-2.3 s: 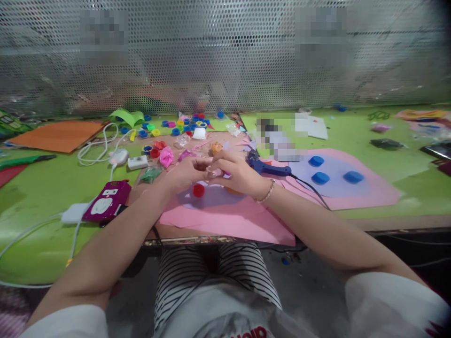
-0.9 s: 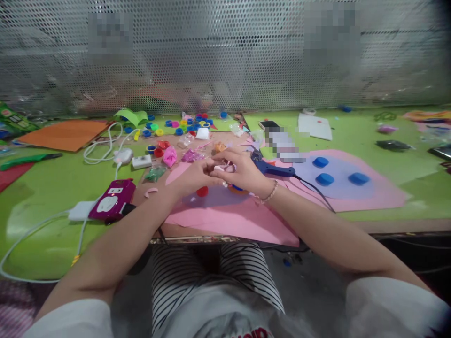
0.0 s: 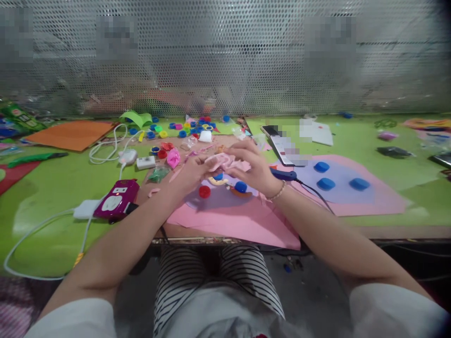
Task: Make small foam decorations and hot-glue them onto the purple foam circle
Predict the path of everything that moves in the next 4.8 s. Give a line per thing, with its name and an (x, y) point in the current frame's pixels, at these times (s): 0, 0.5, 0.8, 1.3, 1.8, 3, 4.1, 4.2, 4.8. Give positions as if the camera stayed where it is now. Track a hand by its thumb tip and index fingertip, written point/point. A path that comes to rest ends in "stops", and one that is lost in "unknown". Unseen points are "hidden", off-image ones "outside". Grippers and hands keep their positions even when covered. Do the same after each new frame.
pale pink clay lump: (225, 162) (220, 170) (221, 168) (227, 168) (226, 171) (225, 169) (222, 168) (223, 167) (210, 163)
left hand: (221, 159)/(222, 161) (231, 175)/(229, 178) (228, 173)/(225, 177) (228, 180)/(230, 173) (234, 178)/(237, 178) (235, 179)/(231, 174) (224, 163)/(226, 153) (225, 161)/(228, 159) (210, 162)/(215, 158)
right hand: (224, 171)/(222, 152) (220, 171)/(223, 172) (221, 159)/(224, 167) (221, 169)/(218, 144) (221, 162)/(221, 170) (222, 169)/(226, 174) (217, 178)/(210, 158) (221, 171)/(213, 159) (222, 165)/(218, 157)

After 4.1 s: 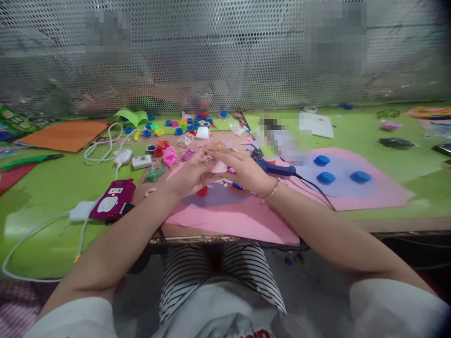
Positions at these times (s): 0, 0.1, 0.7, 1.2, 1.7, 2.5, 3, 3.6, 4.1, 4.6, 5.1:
pale pink clay lump: (218, 165) (220, 165) (206, 160) (215, 173) (227, 143) (225, 154) (215, 165) (194, 160) (192, 153) (195, 161) hidden
orange clay in clear plastic bag: (220, 146) (220, 146) (220, 146) (220, 146) (220, 146) (220, 146) (220, 146) (220, 148) (211, 147) (212, 159) (209, 158)
left hand: (220, 160)/(223, 150) (221, 158)/(224, 155) (206, 160)/(211, 155) (218, 162)/(220, 162) (211, 151)/(211, 159) (224, 166)/(226, 170) (226, 170)/(224, 175) (201, 147)/(198, 149) (205, 149)/(201, 141) (214, 162)/(212, 161) (206, 165)/(212, 156)
right hand: (214, 175)/(206, 155) (218, 169)/(209, 157) (219, 162)/(214, 154) (214, 172)/(207, 166) (246, 129)/(244, 129) (235, 138)/(233, 145) (216, 173)/(216, 174) (218, 142)/(223, 141) (217, 144)/(213, 139) (221, 154)/(214, 151) (215, 158)/(213, 159)

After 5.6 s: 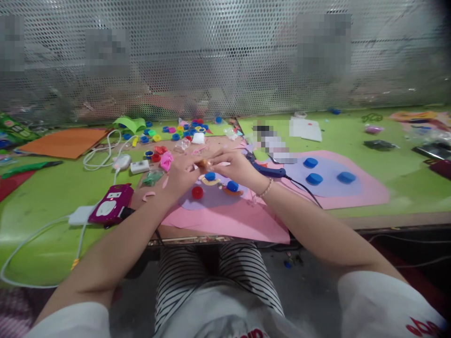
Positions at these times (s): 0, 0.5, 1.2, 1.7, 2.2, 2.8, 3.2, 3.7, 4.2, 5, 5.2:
pale pink clay lump: hidden hidden hidden hidden hidden hidden hidden hidden hidden (208, 169) (201, 162)
orange clay in clear plastic bag: (204, 164) (206, 162) (207, 160) (206, 168) (208, 170) (207, 170) (210, 174) (207, 168) (210, 164) (236, 144) (236, 144)
left hand: (204, 169)/(208, 165) (208, 164)/(208, 161) (205, 163)/(203, 161) (209, 166)/(207, 165) (211, 167)/(210, 165) (210, 166)/(209, 168) (213, 172)/(211, 172) (208, 164)/(207, 165) (207, 162)/(207, 162) (206, 167)/(209, 150) (199, 161)/(203, 150)
right hand: (207, 168)/(205, 167) (215, 153)/(215, 158) (224, 145)/(221, 143) (215, 158)/(212, 159) (214, 163)/(217, 162) (213, 162)/(211, 160) (213, 166)/(217, 167) (224, 144)/(226, 142) (216, 157)/(214, 156) (209, 162)/(199, 161) (210, 169)/(193, 156)

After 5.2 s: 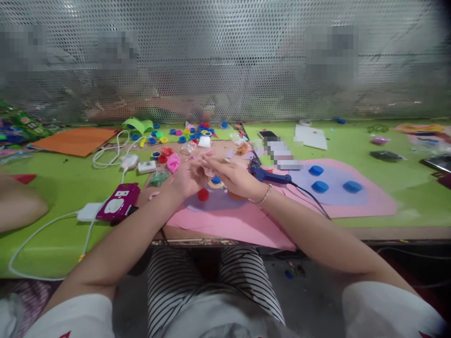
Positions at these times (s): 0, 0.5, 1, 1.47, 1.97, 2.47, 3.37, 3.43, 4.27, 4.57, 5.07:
pale pink clay lump: (208, 164) (209, 162) (213, 162) (213, 164) (215, 159) (212, 168) (216, 169) (219, 169) (220, 171) (221, 168) (217, 170)
left hand: (206, 164)/(211, 153) (213, 168)/(210, 150) (218, 167)/(213, 156) (218, 163)/(216, 171) (218, 166)/(219, 159) unknown
right hand: (217, 172)/(201, 159) (218, 163)/(211, 156) (214, 163)/(221, 173) (217, 159)/(224, 173) (226, 156)/(219, 150) (212, 176)/(203, 157) (214, 174)/(208, 163) (215, 172)/(210, 165) (216, 174)/(208, 165) (219, 159)/(220, 164) (215, 179)/(209, 163)

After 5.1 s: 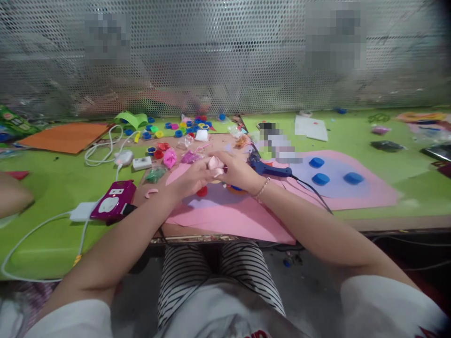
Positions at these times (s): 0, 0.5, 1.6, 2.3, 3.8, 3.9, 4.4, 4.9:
left hand: (222, 173)/(225, 166) (228, 178)/(229, 171) (220, 164)/(216, 170) (220, 174)/(222, 162) (220, 165)/(217, 175) (218, 160)/(217, 170) (206, 147)/(220, 158) (221, 162)/(224, 167)
right hand: (214, 174)/(207, 157) (221, 170)/(225, 174) (216, 175)/(205, 155) (215, 170)/(208, 151) (211, 175)/(205, 158) (212, 167)/(211, 160) (218, 162)/(216, 139) (213, 169)/(210, 165)

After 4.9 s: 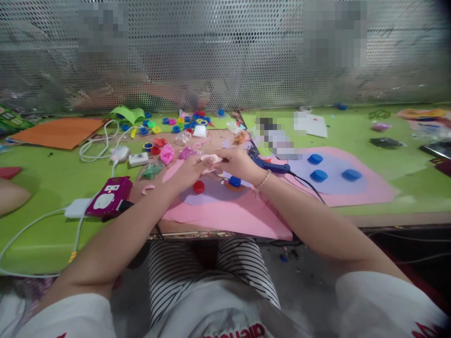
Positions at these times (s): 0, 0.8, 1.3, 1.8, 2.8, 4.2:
pale pink clay lump: (211, 161) (213, 160) (221, 148) (211, 165) (200, 165) hidden
orange clay in clear plastic bag: (240, 137) (240, 137) (240, 137) (240, 137) (240, 136) (212, 150)
left hand: (218, 158)/(221, 164) (221, 164)/(225, 160) (213, 152)/(219, 157) (223, 167)/(224, 163) (205, 158)/(206, 152) unknown
right hand: (210, 166)/(207, 161) (208, 163)/(207, 163) (225, 138)/(221, 137) (209, 170)/(207, 167) (250, 132)/(246, 126) (214, 142)/(210, 141)

